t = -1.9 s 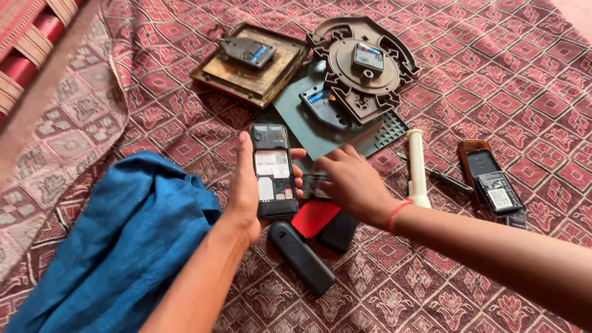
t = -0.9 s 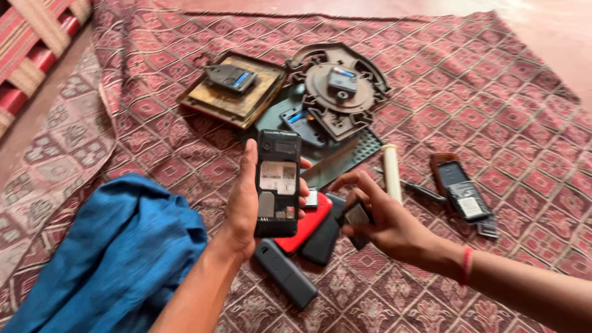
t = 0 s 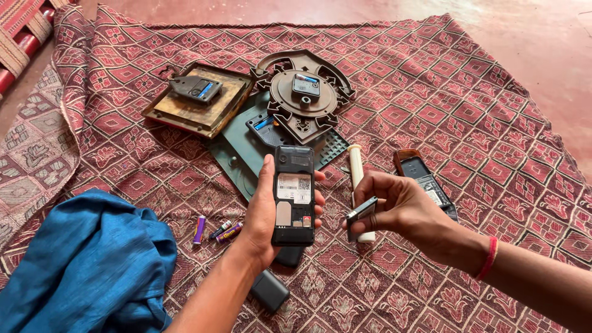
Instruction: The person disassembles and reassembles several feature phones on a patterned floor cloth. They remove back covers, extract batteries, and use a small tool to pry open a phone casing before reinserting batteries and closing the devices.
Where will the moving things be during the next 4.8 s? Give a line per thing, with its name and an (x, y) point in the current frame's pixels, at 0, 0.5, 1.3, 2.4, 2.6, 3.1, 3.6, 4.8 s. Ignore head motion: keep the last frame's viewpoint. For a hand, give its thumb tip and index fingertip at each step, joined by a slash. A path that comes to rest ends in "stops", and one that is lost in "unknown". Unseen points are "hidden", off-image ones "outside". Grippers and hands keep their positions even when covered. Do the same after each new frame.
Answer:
black keypad phone: (294, 195) (303, 202) (319, 211) (328, 210) (327, 210) (329, 213) (330, 208) (332, 204)
black LYF phone battery: (362, 215) (353, 189) (339, 200) (333, 202) (330, 210) (331, 214) (331, 208) (333, 206)
left hand: (265, 155)/(321, 176) (279, 164)/(322, 188) (298, 170)/(341, 195) (305, 171)/(349, 193) (305, 171)/(348, 192) (307, 170)/(353, 196) (325, 172)/(351, 187) (327, 177)/(337, 175)
right hand: (355, 228)/(358, 211) (356, 199)/(351, 174) (355, 185)/(344, 181) (339, 184)/(336, 178) (336, 193)/(333, 185) (341, 200)/(341, 188) (350, 182)/(340, 179) (349, 184)/(340, 185)

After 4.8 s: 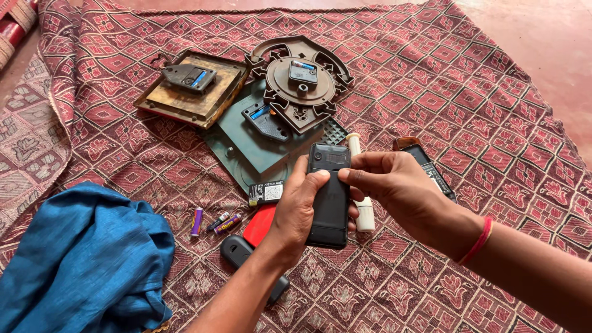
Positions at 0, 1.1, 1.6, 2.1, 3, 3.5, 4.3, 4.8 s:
black keypad phone: (328, 196) (346, 204) (342, 206) (325, 186) (352, 188) (336, 203) (326, 199) (340, 221)
black LYF phone battery: (329, 198) (347, 208) (343, 210) (327, 189) (353, 191) (339, 207) (328, 200) (341, 224)
black phone back cover: (426, 168) (426, 168) (426, 168) (426, 168) (416, 167) (368, 190) (389, 192) (387, 226)
phone battery with worn white label: (438, 181) (438, 181) (438, 181) (438, 181) (423, 176) hidden hidden hidden
left hand: (323, 169)/(334, 166) (334, 175)/(357, 167) (330, 179)/(348, 172) (325, 163)/(332, 163) (331, 157)/(363, 162) (340, 171)/(343, 178) (307, 172)/(332, 177) (320, 178)/(359, 196)
right hand: (346, 175)/(337, 177) (354, 185)/(352, 185) (350, 190)/(343, 189) (431, 125)/(411, 124) (414, 194)/(433, 179) (385, 204)/(368, 195) (406, 204)/(400, 193) (396, 192)/(376, 194)

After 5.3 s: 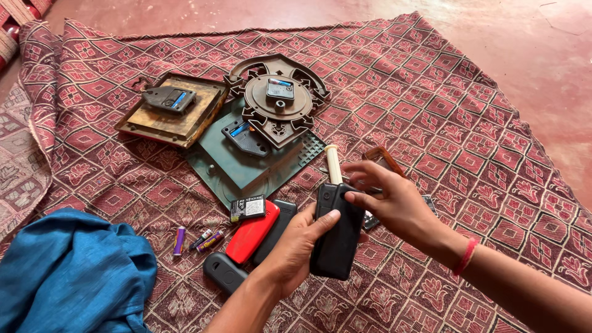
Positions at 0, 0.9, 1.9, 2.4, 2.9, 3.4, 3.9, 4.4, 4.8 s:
black keypad phone: (333, 231) (341, 233) (328, 222) (328, 237) (351, 252) (341, 243) (338, 209) (345, 215) (338, 201)
black phone back cover: (338, 231) (348, 236) (330, 220) (328, 237) (351, 253) (341, 243) (338, 210) (345, 215) (338, 200)
left hand: (337, 210)/(348, 204) (353, 224)/(351, 204) (297, 198)/(334, 193) (329, 210)/(336, 203) (359, 221)/(367, 210) (338, 206)/(356, 209) (340, 208)/(343, 197) (347, 217)/(350, 203) (335, 206)/(339, 193)
right hand: (350, 196)/(344, 173) (348, 192)/(355, 177) (324, 248)/(330, 192) (342, 238)/(338, 210) (353, 202)/(346, 211) (356, 189)/(343, 206) (379, 181)/(365, 181) (359, 203)/(355, 199) (358, 189)/(350, 189)

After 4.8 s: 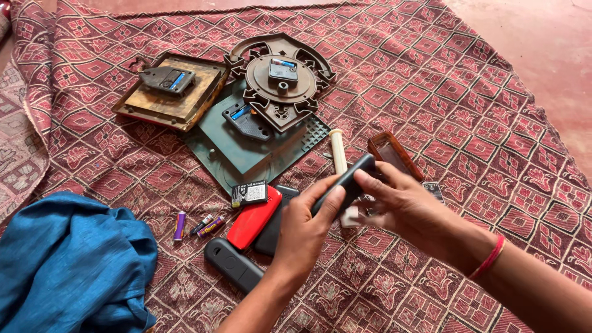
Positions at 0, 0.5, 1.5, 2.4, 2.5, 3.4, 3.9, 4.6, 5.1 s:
black keypad phone: (343, 188) (353, 203) (328, 203) (330, 198) (329, 196) (325, 189) (326, 188) (388, 187) (479, 169)
left hand: (340, 192)/(345, 180) (334, 188)/(334, 187) (306, 181)/(308, 189) (304, 187)/(310, 192) (302, 193)/(313, 198) (300, 189)/(303, 189) (298, 180)/(301, 183) (373, 151)/(367, 164) (419, 138)/(431, 154)
right hand: (364, 176)/(356, 175) (357, 198)/(346, 170) (354, 200)/(340, 188) (373, 185)/(361, 177) (364, 189)/(360, 175) (358, 196)/(354, 172) (367, 200)/(358, 183) (383, 187)/(367, 176) (454, 172)/(439, 158)

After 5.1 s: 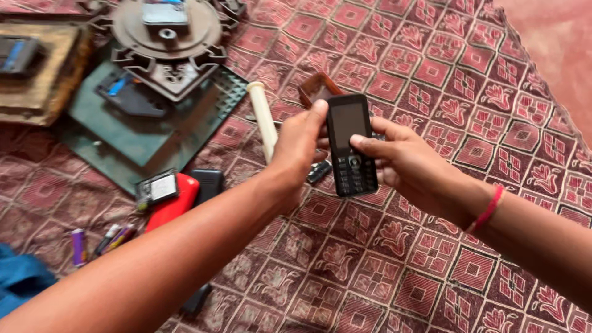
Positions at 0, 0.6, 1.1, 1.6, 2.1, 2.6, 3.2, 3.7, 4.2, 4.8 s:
black keypad phone: (352, 145) (413, 139) (382, 166) (293, 242) stops
black feature phone: (205, 189) (205, 189) (205, 189) (205, 189) (205, 189) (140, 282) (143, 299) (140, 310) (180, 191) outside
red phone cover: (173, 207) (173, 207) (173, 207) (173, 207) (173, 207) (161, 238) (173, 233) (162, 240) (155, 249) (116, 273)
left hand: (319, 108)/(338, 122) (354, 154)/(361, 130) (295, 148)/(299, 132) (157, 209)/(159, 194) (189, 255)/(180, 247) (192, 249)/(158, 240) (204, 243)/(165, 238) (199, 247)/(155, 238) (170, 215)/(148, 222) (158, 167)/(212, 167)
right hand: (358, 140)/(343, 126) (406, 139)/(407, 122) (366, 131)/(366, 114) (243, 174)/(230, 174) (231, 207)/(222, 177) (218, 223)/(227, 190) (208, 232)/(225, 205) (214, 230)/(216, 212) (243, 130)/(236, 117) (183, 170)/(152, 128)

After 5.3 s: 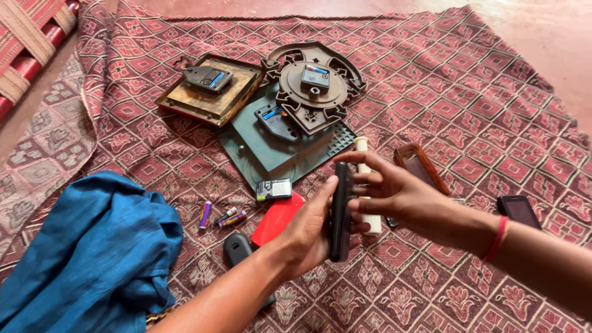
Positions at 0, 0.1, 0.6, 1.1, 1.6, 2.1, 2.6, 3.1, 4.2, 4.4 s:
black feature phone: (340, 212) (338, 207) (322, 197) (320, 210) (317, 203) (243, 154) (213, 169) (239, 185) (293, 220) (328, 216)
left hand: (328, 177)/(361, 196) (327, 176)/(358, 190) (313, 170)/(335, 180) (322, 178)/(339, 195) (322, 173)/(335, 191) (268, 123)/(302, 147) (262, 137)/(290, 158) (267, 155)/(291, 178) (282, 172)/(304, 194) (309, 171)/(327, 194)
right hand: (353, 204)/(336, 162) (347, 212)/(332, 156) (335, 218)/(321, 173) (325, 233)/(316, 184) (319, 225)/(317, 200) (298, 180)/(281, 135) (288, 200)/(268, 155) (289, 218)/(278, 174) (400, 187)/(396, 176) (388, 214)/(387, 183)

